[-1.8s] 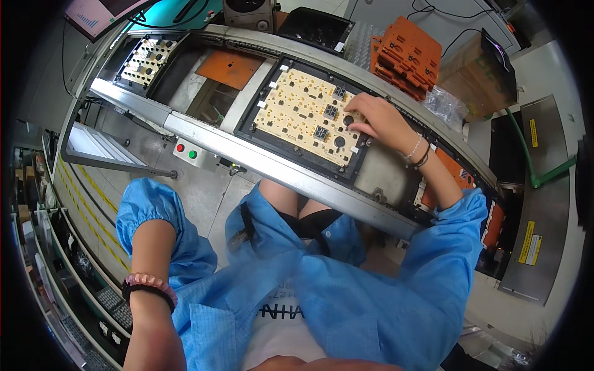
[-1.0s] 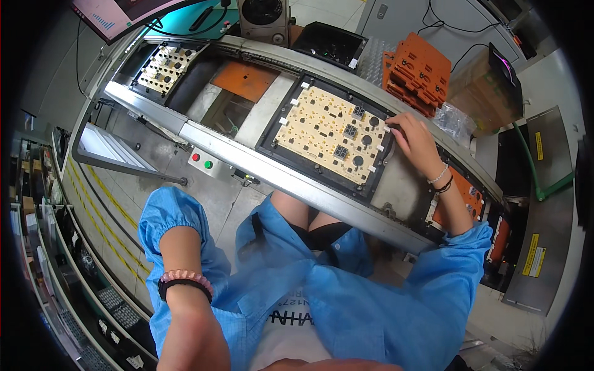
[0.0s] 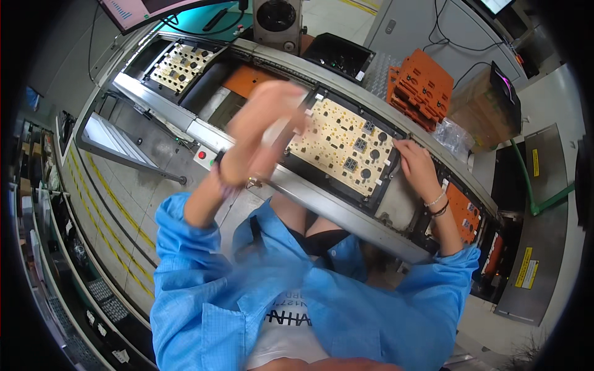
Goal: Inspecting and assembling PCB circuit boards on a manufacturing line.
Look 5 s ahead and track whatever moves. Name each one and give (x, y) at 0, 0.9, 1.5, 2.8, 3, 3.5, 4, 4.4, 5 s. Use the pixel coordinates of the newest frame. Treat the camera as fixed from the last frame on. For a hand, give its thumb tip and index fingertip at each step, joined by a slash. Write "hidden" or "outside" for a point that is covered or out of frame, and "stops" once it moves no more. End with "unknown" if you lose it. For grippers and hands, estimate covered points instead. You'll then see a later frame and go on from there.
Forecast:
orange cover plate: (424, 83) (424, 83) (424, 83) (424, 83) (424, 83) (424, 83) (419, 76) (421, 77) (411, 77)
cream circuit board in black carrier: (342, 147) (343, 148) (344, 145) (359, 154) stops
left hand: (300, 149)/(307, 128) (320, 131)/(314, 106) (311, 156)/(307, 121) (347, 198)/(357, 170) (349, 198)/(359, 168) (325, 179)/(342, 163) (322, 174)/(332, 161) (323, 172)/(333, 162) (330, 173)/(336, 164)
right hand: (402, 156)/(392, 140) (407, 170)/(394, 146) (402, 190)/(391, 166) (358, 165)/(361, 145) (360, 157)/(358, 146) (372, 137)/(371, 127) (377, 68)/(397, 54) (382, 71)/(400, 62) (404, 95)/(418, 72)

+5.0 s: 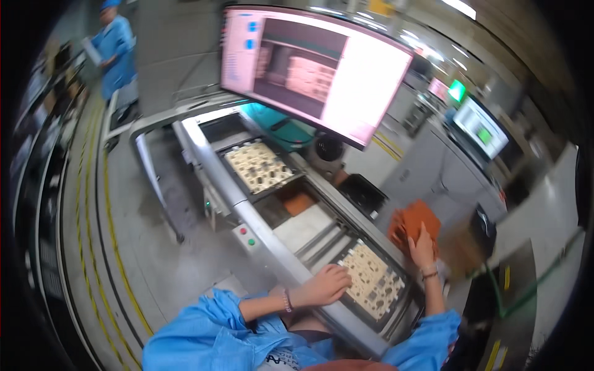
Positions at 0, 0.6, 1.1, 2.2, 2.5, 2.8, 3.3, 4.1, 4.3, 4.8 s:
orange cover plate: (418, 225) (414, 220) (402, 246) (380, 280) (375, 279) (378, 280) (379, 280) (384, 289) (384, 289) hidden
cream circuit board in black carrier: (258, 166) (258, 166) (258, 166) (258, 166) (258, 166) (258, 166) (258, 166) (268, 180) (270, 180) (282, 194)
left hand: (344, 290)/(350, 284) (339, 283)/(345, 280) (337, 279)/(346, 268) (335, 290)/(352, 275) (339, 294)/(349, 276) (341, 297)/(353, 278) (347, 301)/(359, 283) (284, 230)/(283, 216) (288, 232)/(288, 221) (296, 243)/(299, 236)
right hand: (409, 240)/(424, 222) (404, 232)/(425, 216) (397, 270)/(408, 251) (390, 302)/(403, 283) (392, 302)/(404, 285) (406, 294)/(409, 284) (393, 282)/(397, 281) (375, 248)/(374, 247) (365, 204)/(363, 202) (346, 186)/(344, 183)

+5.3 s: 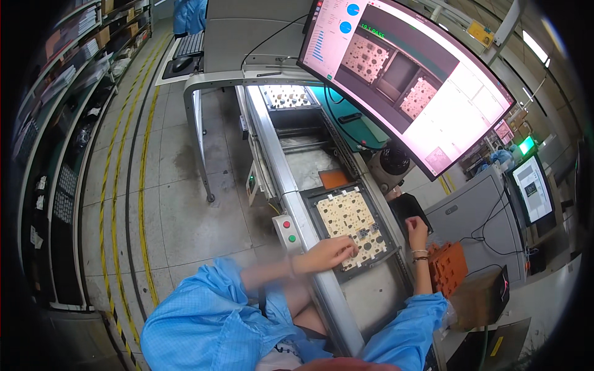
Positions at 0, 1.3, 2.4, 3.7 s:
small black component: hidden (354, 243) (355, 245) (347, 254)
right hand: (407, 221)/(409, 221) (383, 245)/(384, 250) (400, 246)/(396, 245) (382, 261)/(384, 260)

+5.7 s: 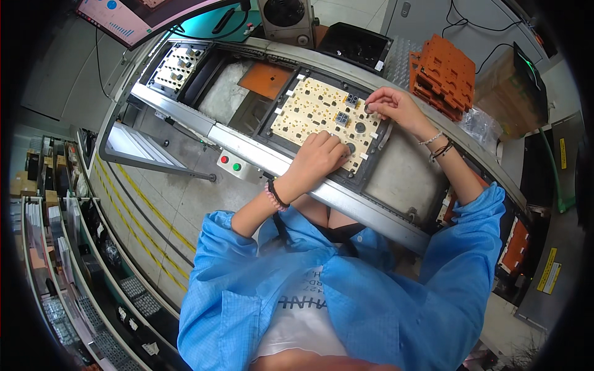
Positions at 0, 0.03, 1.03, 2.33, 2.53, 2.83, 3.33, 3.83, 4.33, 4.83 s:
left hand: (343, 161)/(346, 153) (343, 161)/(346, 152) (340, 170)/(341, 165) (321, 116)/(311, 103) (331, 111)/(309, 114) (319, 126)/(308, 108) (312, 140)/(305, 124) (375, 175)/(376, 146) (368, 171)/(374, 153) (376, 178)/(373, 158)
right hand: (370, 106)/(366, 103) (369, 106)/(366, 103) (367, 138)/(361, 125) (409, 147)/(390, 137) (404, 150)/(388, 135) (394, 162)/(379, 145) (407, 168)/(385, 159) (387, 137)/(373, 121) (403, 116)/(393, 102) (431, 97)/(423, 85)

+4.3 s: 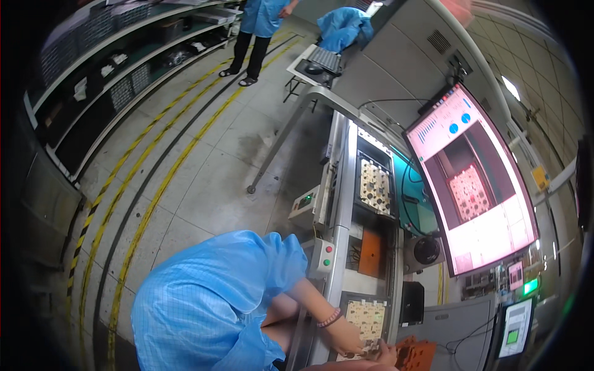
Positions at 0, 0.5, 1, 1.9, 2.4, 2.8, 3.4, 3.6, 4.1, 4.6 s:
orange cover plate: (420, 355) (420, 355) (420, 355) (420, 355) (422, 355) (414, 364) outside outside (374, 362) (370, 361)
left hand: (338, 351)/(352, 349) (342, 360)/(352, 351) (351, 337)/(360, 332) (352, 336)/(351, 332) (342, 334)/(341, 330) (345, 338)/(349, 340) (370, 329)/(370, 334) (380, 344)/(376, 360) (374, 343)/(383, 331) (356, 342)/(373, 332)
right hand: (374, 353)/(381, 343) (395, 362)/(401, 355) (421, 360)/(429, 351) outside/(429, 360) outside/(422, 367) outside/(415, 367) outside/(428, 370) (405, 369)/(403, 364) outside outside

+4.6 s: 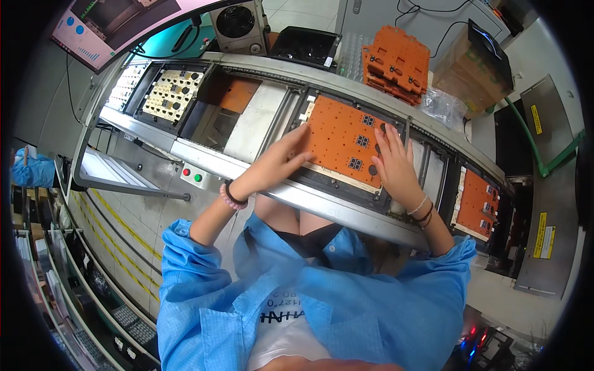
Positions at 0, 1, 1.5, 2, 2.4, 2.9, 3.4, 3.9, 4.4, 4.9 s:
orange cover plate: (345, 141) (360, 139) (357, 141) (387, 159) (307, 120) stops
cream circuit board in black carrier: (343, 146) (353, 145) (350, 147) (382, 162) (301, 122) stops
cream circuit board in black carrier: (172, 94) (172, 94) (172, 94) (186, 93) (185, 95) (200, 96) stops
left hand: (308, 154)/(306, 122) (338, 195)/(337, 154) (338, 189)/(336, 154) (213, 136)/(205, 125) (201, 139)/(205, 134) (185, 147)/(199, 142) (184, 126)/(197, 126) (180, 108)/(177, 98) (179, 108)/(180, 106) (195, 109)/(196, 105)
right hand: (376, 159)/(378, 131) (415, 115)/(419, 115) (377, 150)/(368, 142) (395, 154)/(398, 153) (333, 114)/(325, 114) (254, 34)/(253, 34) (259, 39)/(260, 37) (192, 80)/(192, 81) (195, 101)/(194, 101) (238, 72)/(235, 70)

